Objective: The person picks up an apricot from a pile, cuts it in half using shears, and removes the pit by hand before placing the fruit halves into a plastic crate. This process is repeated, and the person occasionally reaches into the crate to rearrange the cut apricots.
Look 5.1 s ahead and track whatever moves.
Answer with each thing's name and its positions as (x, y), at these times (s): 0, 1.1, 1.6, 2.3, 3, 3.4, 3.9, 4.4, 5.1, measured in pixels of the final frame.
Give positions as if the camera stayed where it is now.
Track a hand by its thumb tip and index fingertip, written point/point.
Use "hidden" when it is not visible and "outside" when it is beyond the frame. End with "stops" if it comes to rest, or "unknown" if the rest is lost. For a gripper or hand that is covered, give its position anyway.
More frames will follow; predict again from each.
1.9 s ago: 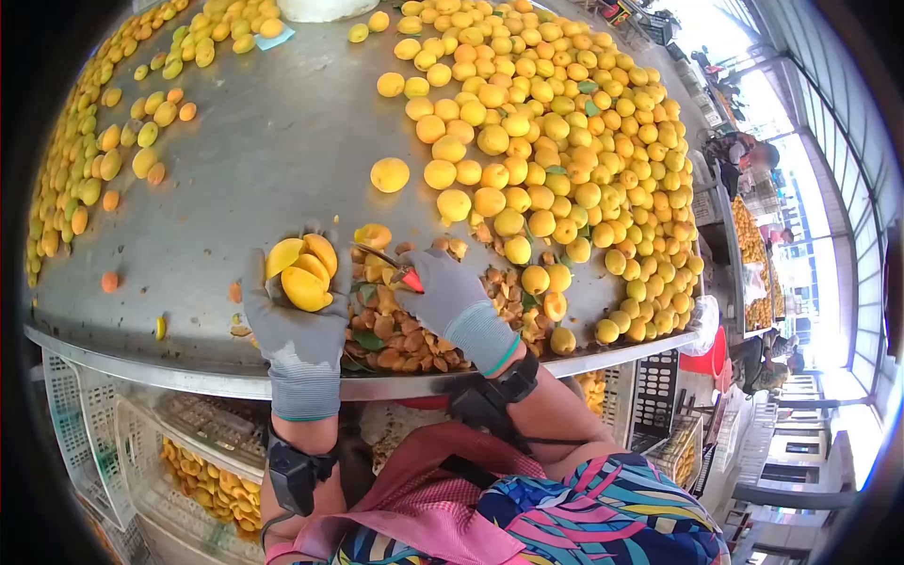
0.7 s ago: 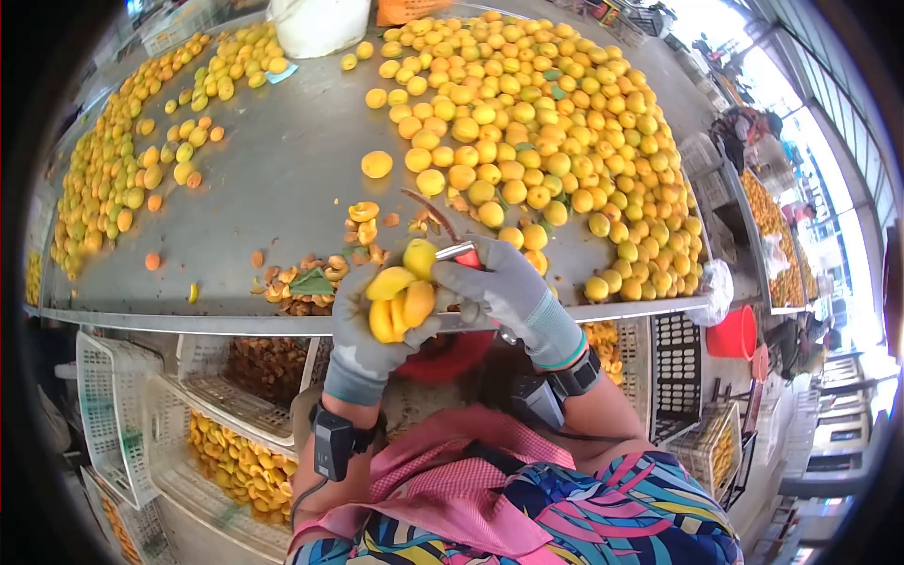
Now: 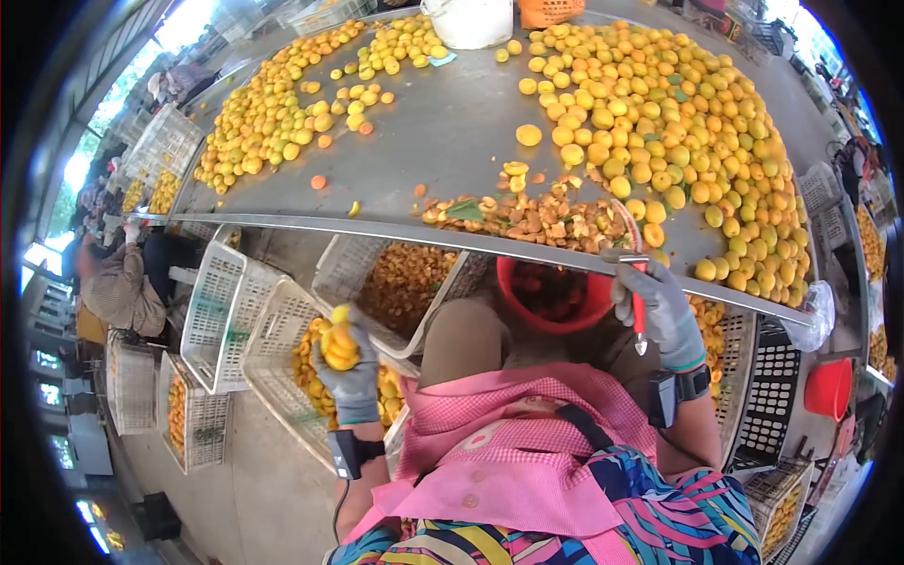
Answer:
red-handled curved knife: (637, 271) (678, 228) (650, 229) (601, 257) (570, 310) (690, 327) (721, 338) (719, 320) (709, 327)
yellow apricot half: (516, 168) (520, 174) (488, 174) (568, 283) (528, 366) (562, 358) hidden hidden hidden
orange apricot half: hidden (654, 233) (646, 270) (556, 263) (523, 308) (642, 311) hidden hidden hidden
left hand: (316, 339)/(335, 313) (526, 179)/(522, 161) (480, 163)/(487, 165) (567, 282)/(567, 235) (511, 325)/(542, 315) (575, 321)/(583, 306) (513, 205)/(502, 191) (505, 188)/(495, 182) (505, 191)/(503, 181)
right hand: (624, 268)/(608, 265) (676, 234)/(680, 239) (650, 238)/(657, 229) (589, 274)/(581, 246) (550, 332)/(544, 313) (663, 339)/(655, 316) (722, 329)/(705, 337) (718, 313)/(699, 306) (705, 321)/(692, 312)

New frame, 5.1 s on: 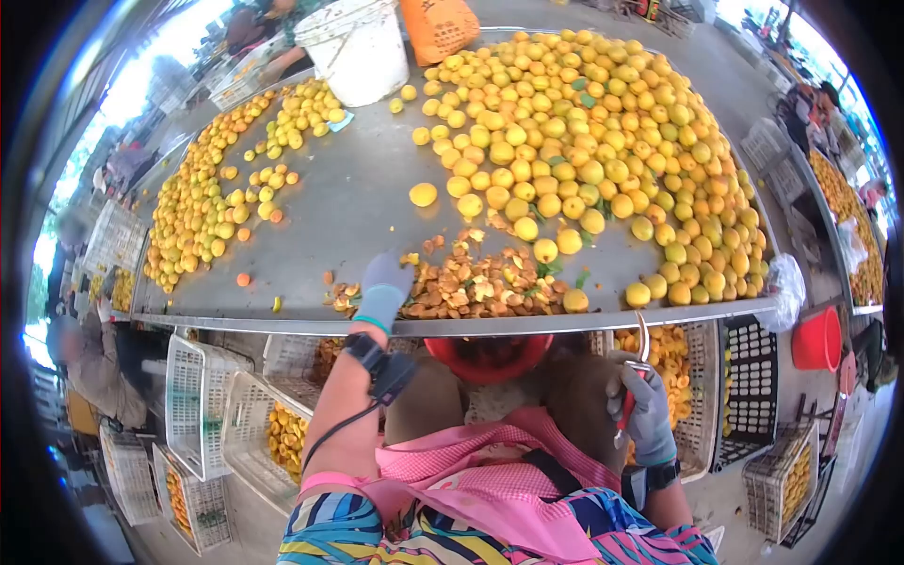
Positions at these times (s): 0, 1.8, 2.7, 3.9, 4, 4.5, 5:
red-handled curved knife: (637, 371) (626, 387) (512, 283) (350, 268) (347, 264) (311, 259) (314, 277)
left hand: (404, 264)/(403, 252) (285, 406)/(290, 401) (522, 327)/(519, 318) (376, 278)/(364, 276) (371, 274)/(365, 274) (345, 272)/(343, 272) (348, 302)/(340, 293)
right hand: (630, 367)/(616, 358) (618, 378)/(608, 368) (604, 281)/(580, 257) (587, 95)/(606, 93) (589, 97)/(608, 96) (585, 105)/(607, 100) (592, 106)/(608, 97)

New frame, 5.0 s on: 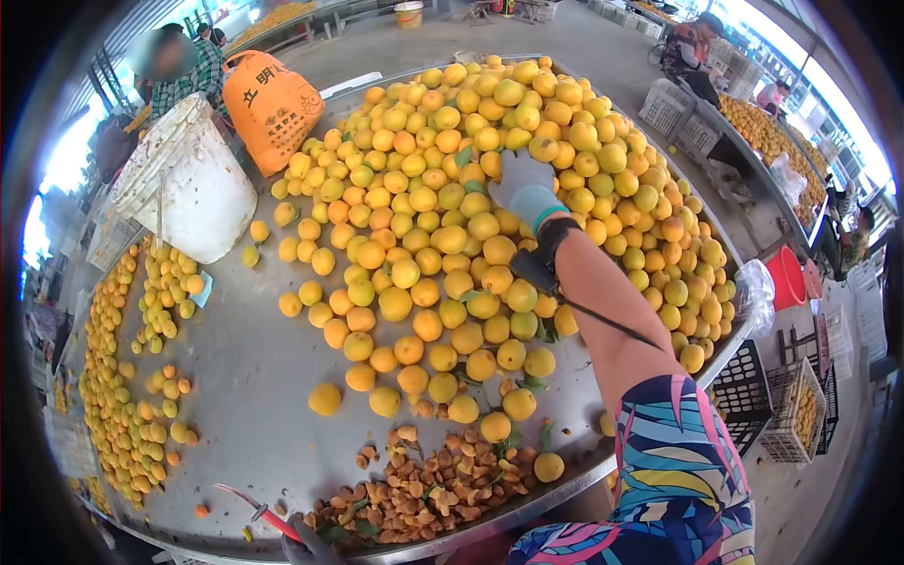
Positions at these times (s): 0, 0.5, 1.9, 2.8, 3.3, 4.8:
left hand: (314, 529)/(299, 517) (297, 520)/(300, 522) stops
right hand: (493, 184)/(510, 160) (489, 182)/(507, 147) (399, 197)/(406, 174) (444, 266)/(444, 244) (338, 212)/(345, 194) (386, 200)/(397, 181)

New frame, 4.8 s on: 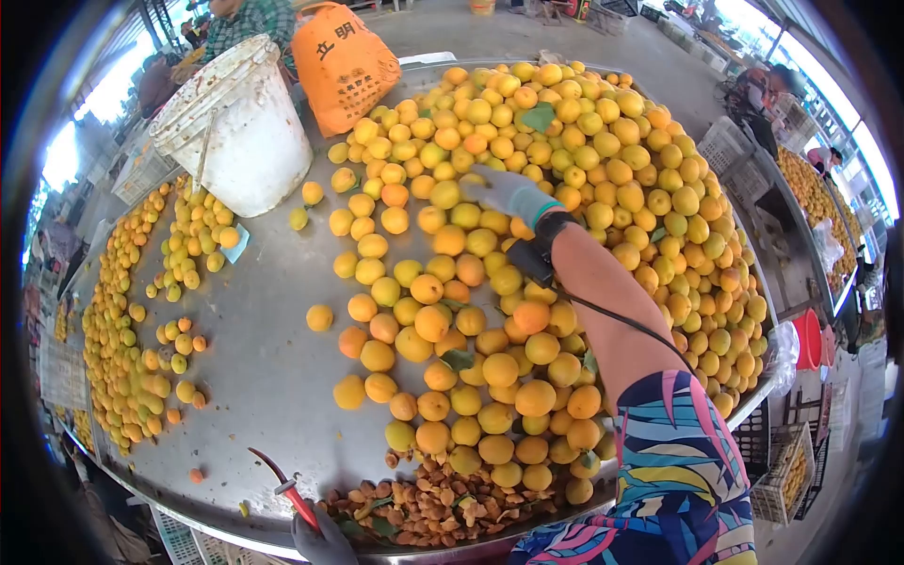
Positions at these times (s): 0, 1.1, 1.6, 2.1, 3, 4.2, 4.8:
red-handled curved knife: (290, 492) (294, 490) (296, 489) (297, 487) (296, 489) outside outside
sprig of green leaves: hidden (532, 234) (532, 234) (529, 240) (552, 256) (499, 562) outside
left hand: (314, 509)/(313, 511) (318, 509)/(316, 511) (319, 509)/(315, 510) (321, 509)/(316, 509) (321, 510)/(319, 512) outside outside
right hand: (464, 190)/(475, 171) (558, 228)/(550, 198) (562, 239)/(541, 197) (559, 247)/(554, 213) (533, 252)/(525, 238) outside/(504, 563) outside

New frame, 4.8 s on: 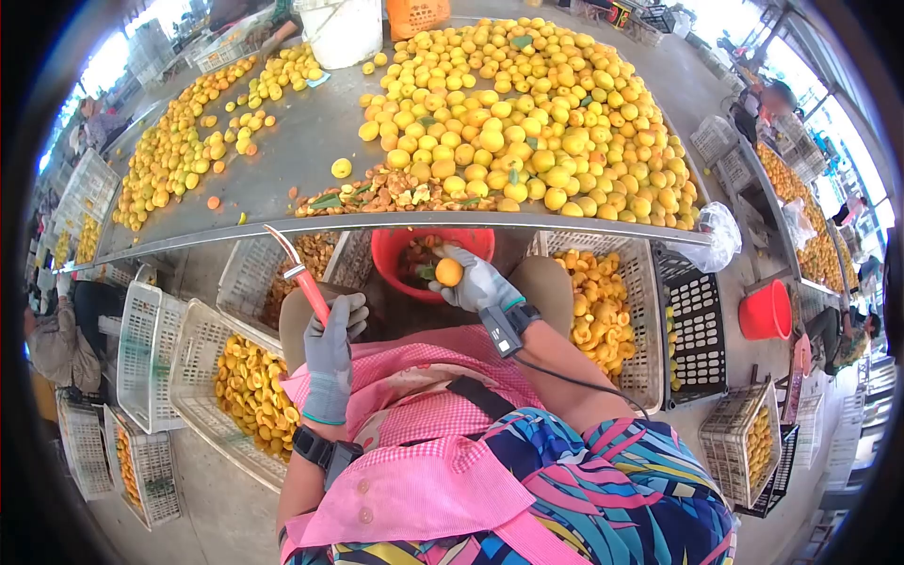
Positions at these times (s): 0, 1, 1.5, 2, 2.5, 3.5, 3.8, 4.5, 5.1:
red-handled curved knife: (302, 278) (369, 242) (387, 239) (426, 203) (385, 235) (403, 233) (397, 234) (398, 242) (404, 255)
small orange apricot: (448, 271) (435, 269) (413, 274) (396, 278) (365, 260) (373, 251) (376, 251) (383, 256) (391, 270)
left hand: (338, 300)/(348, 298) (393, 269)/(402, 259) (403, 263)/(409, 254) (390, 275)/(395, 263) (346, 260)/(363, 245) (365, 255)/(374, 237) (373, 257)/(382, 236) (383, 264)/(386, 243) (392, 275)/(393, 258)
right hand: (451, 241)/(436, 249) (445, 245)/(421, 257) (410, 255)/(409, 241) (423, 185)/(408, 192) (391, 241)/(381, 235) (401, 239)/(389, 237) (395, 242)/(386, 238) (392, 252)/(392, 226) (399, 267)/(403, 238)

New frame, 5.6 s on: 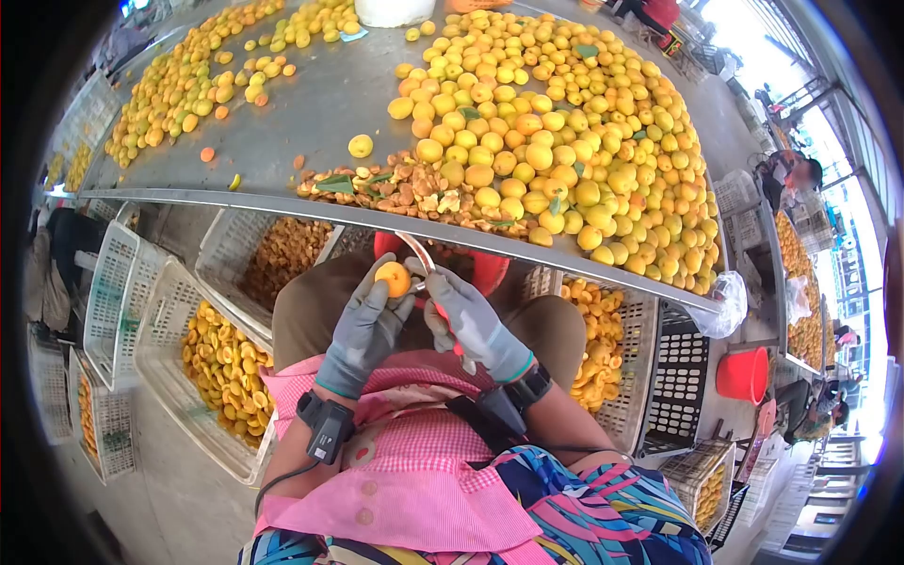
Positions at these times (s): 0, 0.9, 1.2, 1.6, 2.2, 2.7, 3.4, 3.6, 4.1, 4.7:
red-handled curved knife: (429, 277) (425, 292) (432, 288) (427, 284) (436, 278) (441, 273) (438, 277) (438, 280) (465, 281) (531, 298)
small orange apricot: (393, 280) (407, 285) (412, 278) (414, 274) (421, 263) (427, 257) (424, 261) (421, 265) (434, 278) (507, 280)
left hand: (385, 286)/(395, 258) (407, 293)/(409, 265) (408, 291)/(418, 269) (412, 280)/(424, 262) (420, 267)/(423, 251) (434, 269)/(429, 237) (437, 269)/(425, 242) (438, 272)/(428, 249) (418, 284)/(432, 265) (425, 272)/(446, 273)
right hand: (439, 274)/(409, 269) (425, 313)/(433, 269) (429, 310)/(441, 257) (425, 302)/(442, 251) (428, 295)/(444, 247) (432, 292)/(451, 243) (430, 298)/(449, 243) (433, 299)/(444, 248) (463, 287)/(445, 269) (537, 295)/(508, 303)

